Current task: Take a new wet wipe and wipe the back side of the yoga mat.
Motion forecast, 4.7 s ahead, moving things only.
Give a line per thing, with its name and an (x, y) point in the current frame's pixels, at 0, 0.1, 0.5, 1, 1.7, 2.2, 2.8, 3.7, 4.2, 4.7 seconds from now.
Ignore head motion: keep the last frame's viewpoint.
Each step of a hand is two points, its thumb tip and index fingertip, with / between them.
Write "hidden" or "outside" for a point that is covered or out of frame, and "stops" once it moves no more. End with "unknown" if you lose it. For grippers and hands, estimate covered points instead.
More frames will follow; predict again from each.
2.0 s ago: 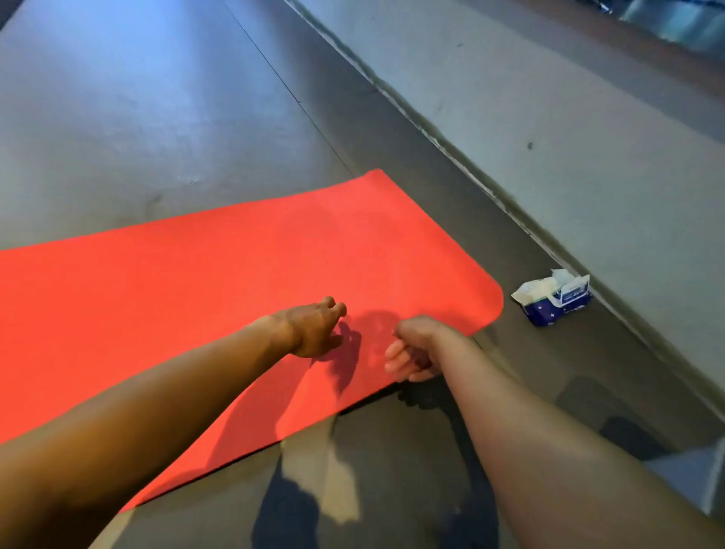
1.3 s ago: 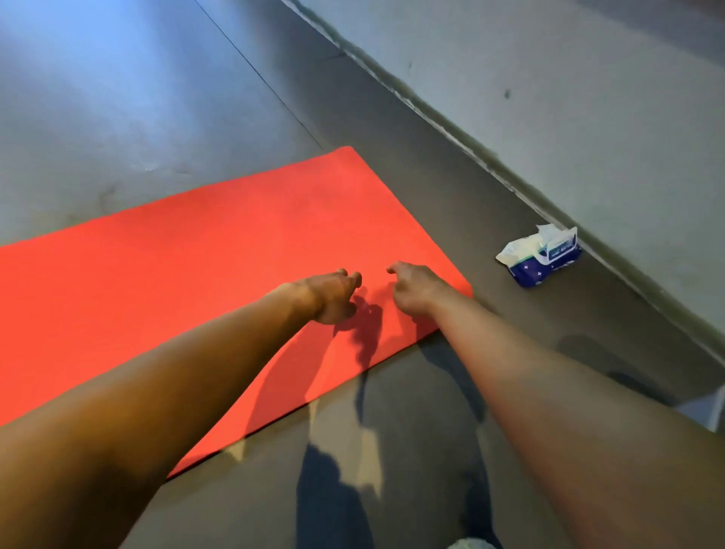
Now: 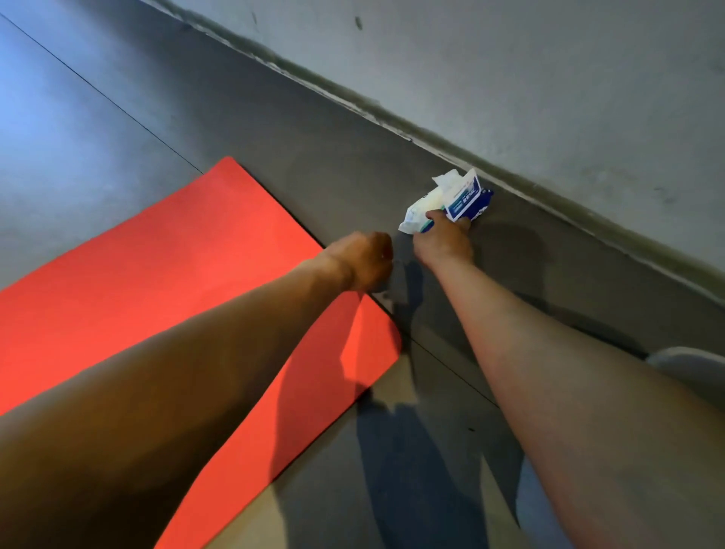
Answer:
blue and white wet wipe pack: (447, 203) (447, 202) (439, 205) (426, 275) (433, 275) (423, 272) (417, 273) (411, 272) (423, 276) (429, 271)
white wet wipe: hidden hidden hidden hidden (428, 270) (416, 247) (374, 259) (355, 309) (354, 311) (323, 292)
left hand: (385, 267)/(384, 267) (391, 261)/(384, 264) (369, 268)/(369, 263) (378, 283)/(386, 281) (413, 262)/(414, 262) (402, 229)/(403, 243) (333, 193)/(338, 208) (349, 233)/(347, 246) (351, 249)/(350, 263) (295, 230)/(299, 245)
right hand: (427, 236)/(431, 215) (429, 236)/(439, 212) (446, 222)/(452, 210) (460, 269)/(449, 274) (444, 274)/(456, 264) (432, 265)/(439, 264) (426, 271)/(429, 268) (405, 276)/(413, 257) (389, 286)/(402, 269) (319, 280)/(319, 276)

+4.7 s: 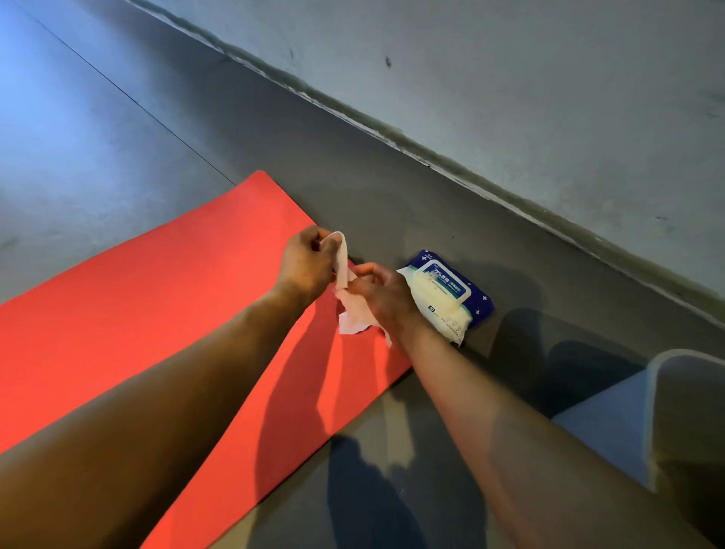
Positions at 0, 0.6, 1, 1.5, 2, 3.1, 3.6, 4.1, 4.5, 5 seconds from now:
white wet wipe: (352, 294) (284, 293) (218, 290) (210, 289) (130, 252) (104, 284) (116, 310) (227, 241) (228, 210) (221, 207)
left hand: (330, 236)/(333, 250) (264, 268)/(265, 283) (181, 294)/(185, 292) (170, 283)/(175, 282) (100, 232)/(102, 248) (66, 274)/(71, 285) (93, 266)/(84, 275) (184, 268)/(174, 259) (215, 270)/(186, 245) (216, 271)/(186, 246)
right hand: (349, 282)/(348, 279) (294, 264)/(279, 289) (224, 291)/(219, 311) (205, 270)/(214, 285) (91, 199)/(142, 241) (141, 300)/(138, 279) (127, 310)/(127, 305) (238, 257)/(224, 248) (242, 231)/(226, 220) (230, 228)/(213, 218)

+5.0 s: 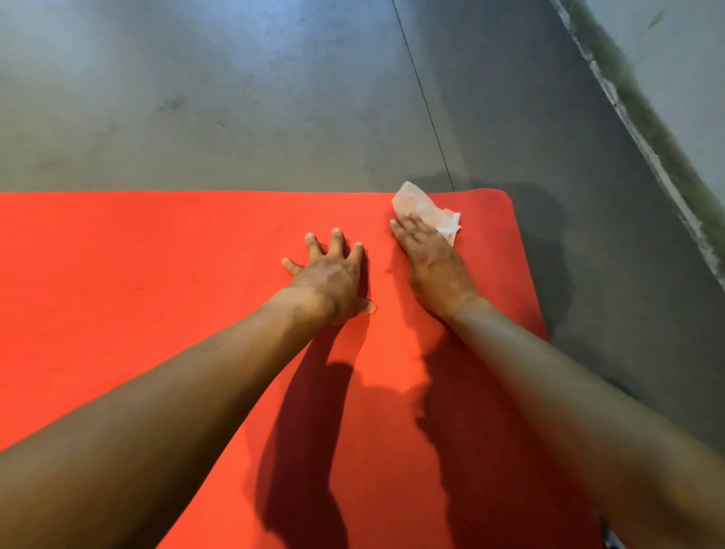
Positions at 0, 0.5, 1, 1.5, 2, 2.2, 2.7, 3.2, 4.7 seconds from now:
white wet wipe: (426, 213) (402, 223) (455, 207) (497, 226) (495, 237) (462, 283) (481, 297) (476, 291) (518, 310)
left hand: (375, 307)/(356, 243) (375, 307)/(357, 241) (375, 306)/(357, 242) (374, 306)/(359, 242) (372, 302)/(352, 242) (370, 303)/(353, 257) (398, 380)/(388, 322) (398, 327)/(385, 275) (393, 369)/(385, 314)
right hand: (419, 247)/(406, 218) (400, 270)/(378, 227) (448, 242)/(432, 207) (485, 263)/(478, 222) (491, 277)/(477, 236) (458, 327)/(441, 286) (475, 339)/(458, 296) (465, 336)/(445, 293) (499, 344)/(495, 308)

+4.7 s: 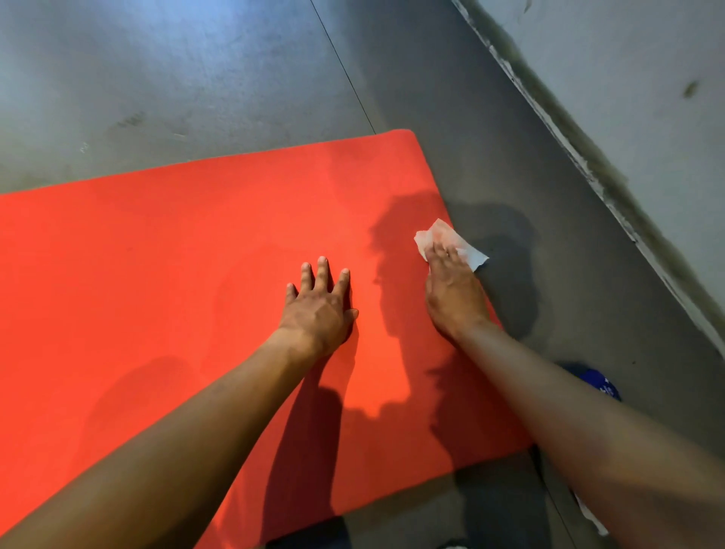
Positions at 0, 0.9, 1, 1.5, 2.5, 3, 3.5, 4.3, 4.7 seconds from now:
white wet wipe: (450, 246) (444, 249) (453, 244) (452, 251) (478, 266) (474, 287) (445, 312) (444, 302) (480, 299)
left hand: (355, 306)/(343, 264) (386, 338)/(375, 287) (389, 347)/(379, 291) (382, 318)/(371, 267) (365, 331)/(361, 292) (368, 341)/(361, 302) (379, 365)/(378, 312) (371, 330)/(365, 278) (370, 330)/(360, 280)
right hand: (438, 274)/(434, 250) (445, 293)/(438, 264) (460, 287)/(450, 258) (465, 288)/(449, 266) (458, 292)/(454, 287) (464, 310)/(466, 307) (444, 321)/(448, 314) (443, 334)/(437, 325) (475, 325)/(471, 315)

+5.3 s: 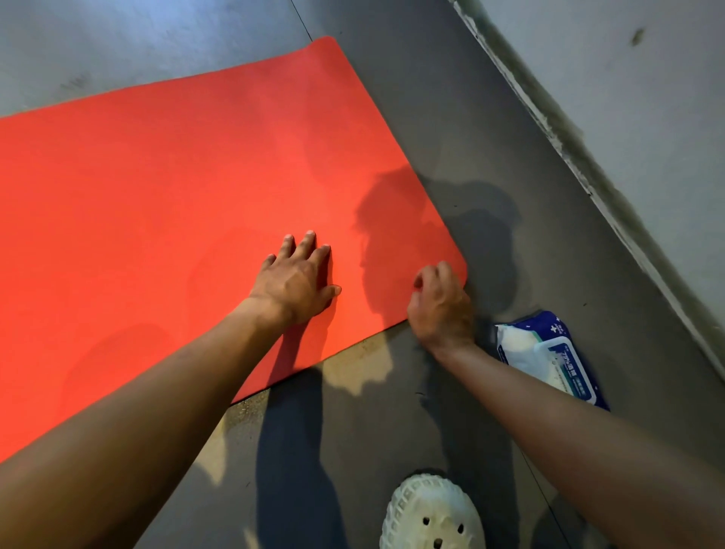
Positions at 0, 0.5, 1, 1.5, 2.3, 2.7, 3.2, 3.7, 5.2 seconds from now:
white wet wipe: (421, 280) (426, 273) (405, 269) (370, 257) (351, 299) (332, 333) (336, 276) (342, 252) (332, 240)
left hand: (338, 286)/(324, 241) (331, 287)/(323, 244) (321, 288)/(320, 248) (305, 290)/(309, 256) (289, 298)/(284, 269) (286, 299)/(283, 268) (285, 303)/(282, 269) (300, 331)/(285, 267) (258, 311)/(236, 267)
right hand: (419, 298)/(416, 290) (420, 300)/(416, 290) (406, 292)/(400, 284) (378, 274)/(371, 271) (364, 319)/(358, 311) (346, 350)/(331, 339) (339, 302)/(332, 299) (349, 267)/(343, 260) (345, 251)/(342, 245)

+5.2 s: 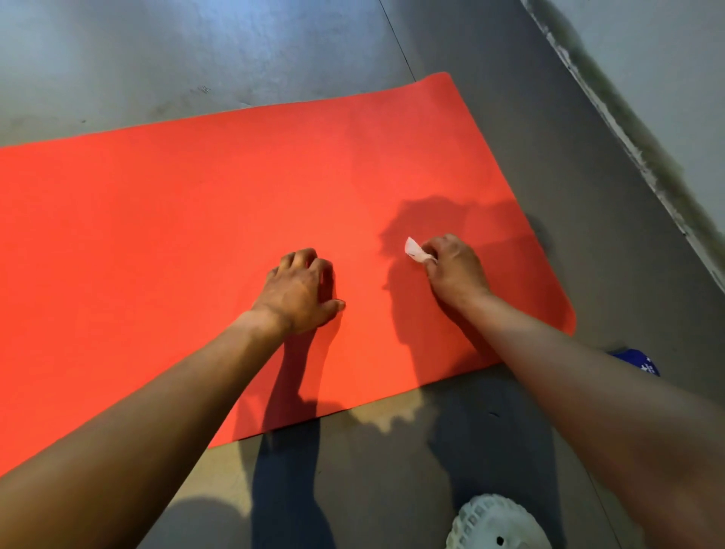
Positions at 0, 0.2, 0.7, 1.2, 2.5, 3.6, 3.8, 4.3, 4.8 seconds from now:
white wet wipe: (417, 250) (386, 265) (409, 256) (433, 236) (420, 247) (436, 212) (420, 219) (370, 245) (375, 247)
left hand: (344, 308)/(327, 265) (350, 326)/(323, 271) (361, 340)/(333, 286) (387, 350)/(357, 294) (403, 320)/(381, 303) (375, 290)/(353, 258) (374, 290)/(353, 257) (373, 277)/(356, 261) (377, 237)/(365, 244)
right hand: (429, 262)/(425, 257) (392, 287)/(384, 281) (414, 272)/(409, 262) (427, 256)/(423, 251) (428, 258)/(417, 241) (447, 230)/(439, 222) (432, 237)/(422, 232) (381, 241)/(382, 224) (389, 235)/(390, 230)

